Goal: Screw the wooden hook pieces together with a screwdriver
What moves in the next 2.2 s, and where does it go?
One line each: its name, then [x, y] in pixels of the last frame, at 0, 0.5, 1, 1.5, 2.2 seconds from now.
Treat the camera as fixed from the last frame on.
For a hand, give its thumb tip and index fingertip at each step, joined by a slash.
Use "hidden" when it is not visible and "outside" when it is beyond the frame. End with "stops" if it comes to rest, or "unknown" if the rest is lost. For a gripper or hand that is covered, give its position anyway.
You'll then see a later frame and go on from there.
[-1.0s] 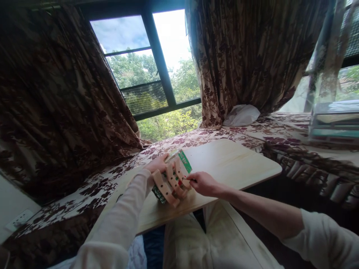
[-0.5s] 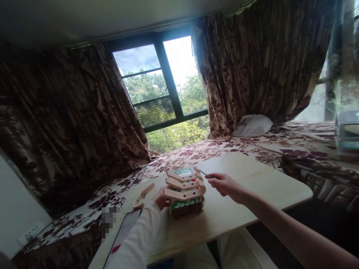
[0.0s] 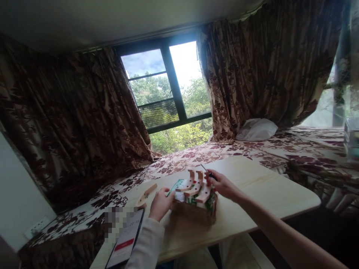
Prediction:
green packaged block with wooden hooks attached: hidden [203, 201] [211, 206] stops
curved wooden hook piece: [146, 196] [146, 196] [146, 196] [165, 200] [208, 209]
black-handled screwdriver: [209, 173] [232, 183] [225, 181] [239, 179] [237, 189]
right hand: [208, 179]/[203, 175] [228, 188]/[225, 181] [223, 186]/[221, 182] [236, 184]/[234, 179] [229, 198]/[223, 186]

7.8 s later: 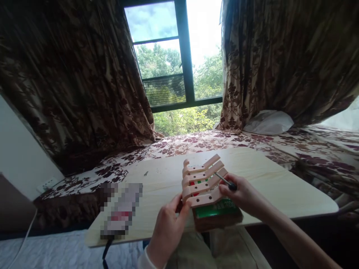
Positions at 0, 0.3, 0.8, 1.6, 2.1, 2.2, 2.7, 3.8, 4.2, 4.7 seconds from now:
curved wooden hook piece: [204, 199] [204, 198] [204, 196] [204, 191] [204, 194] [203, 194] [204, 198] [202, 199] stops
left hand: [192, 200]/[193, 197] [196, 208]/[193, 201] [200, 216]/[192, 195] [193, 195]/[193, 190] [192, 197]/[193, 191] [192, 197]/[193, 192] [193, 201]/[194, 199] [193, 205]/[195, 201] [141, 165]/[139, 170] unknown

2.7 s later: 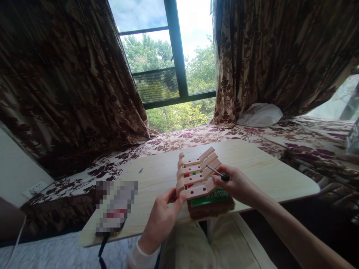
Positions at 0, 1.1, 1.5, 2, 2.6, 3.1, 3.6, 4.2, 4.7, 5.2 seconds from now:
curved wooden hook piece: [198, 191] [197, 192] [199, 193] [199, 193] [199, 193] [198, 191] [208, 186] [210, 185] [211, 185] [212, 182]
black-handled screwdriver: [220, 174] [217, 175] [220, 176] [222, 177] [222, 177] [219, 175] [216, 173] [216, 173] [221, 177] [226, 180]
small dark screw: hidden hidden hidden hidden hidden [180, 154] [204, 186] hidden hidden hidden
left hand: [187, 194]/[189, 193] [187, 198]/[190, 194] [134, 163]/[132, 168] unknown
right hand: [214, 178]/[214, 179] [214, 179]/[213, 181] [214, 180]/[214, 183] [214, 180]/[214, 182] [214, 180]/[215, 183] [214, 179]/[215, 181] [214, 177]/[214, 178] [215, 178]/[214, 178] [217, 179]/[218, 174] [237, 182]/[227, 185]

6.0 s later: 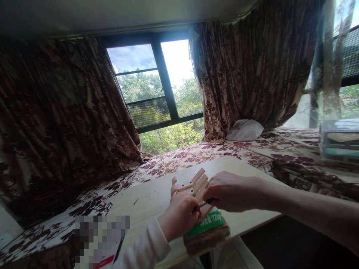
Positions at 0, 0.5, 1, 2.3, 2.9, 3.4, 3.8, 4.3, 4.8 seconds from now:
black-handled screwdriver: [210, 201] [207, 200] [204, 201] [195, 187] stops

